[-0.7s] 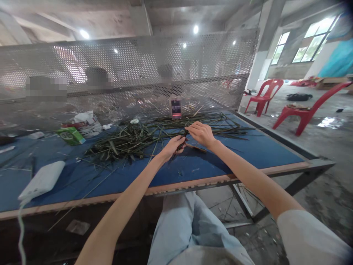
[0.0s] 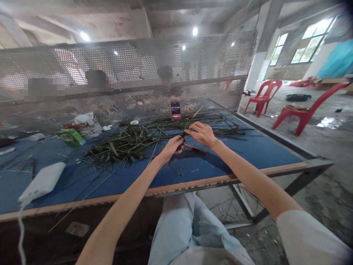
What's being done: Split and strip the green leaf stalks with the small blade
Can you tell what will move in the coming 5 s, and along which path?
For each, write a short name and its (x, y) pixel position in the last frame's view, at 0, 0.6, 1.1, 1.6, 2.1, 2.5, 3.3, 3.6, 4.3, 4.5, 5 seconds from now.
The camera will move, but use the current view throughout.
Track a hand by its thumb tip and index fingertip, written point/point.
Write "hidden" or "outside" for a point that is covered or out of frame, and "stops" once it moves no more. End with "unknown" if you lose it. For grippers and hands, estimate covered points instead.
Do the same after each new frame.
thin green leaf stalk: (181, 141) (177, 146) (178, 146) (180, 144) (184, 145) (183, 147) (179, 147) (178, 147) (178, 148) (176, 148) (169, 143)
left hand: (186, 138)/(184, 142) (184, 140)/(184, 140) (185, 138)/(186, 139) (184, 138)/(185, 141) (188, 143)/(188, 146) (188, 145)/(188, 149) (184, 141)/(184, 144) (182, 140)/(183, 143) (184, 143)/(184, 144) (183, 145)/(182, 147) (172, 144)/(172, 147)
right hand: (190, 132)/(184, 131) (190, 127)/(187, 125) (182, 133)/(185, 139) (181, 134)/(184, 139) (192, 122)/(196, 133) (186, 129)/(187, 131) (203, 115)/(193, 127) (197, 116)/(195, 132) (194, 125)/(198, 128) (194, 129)/(201, 130) (192, 133)/(195, 137)

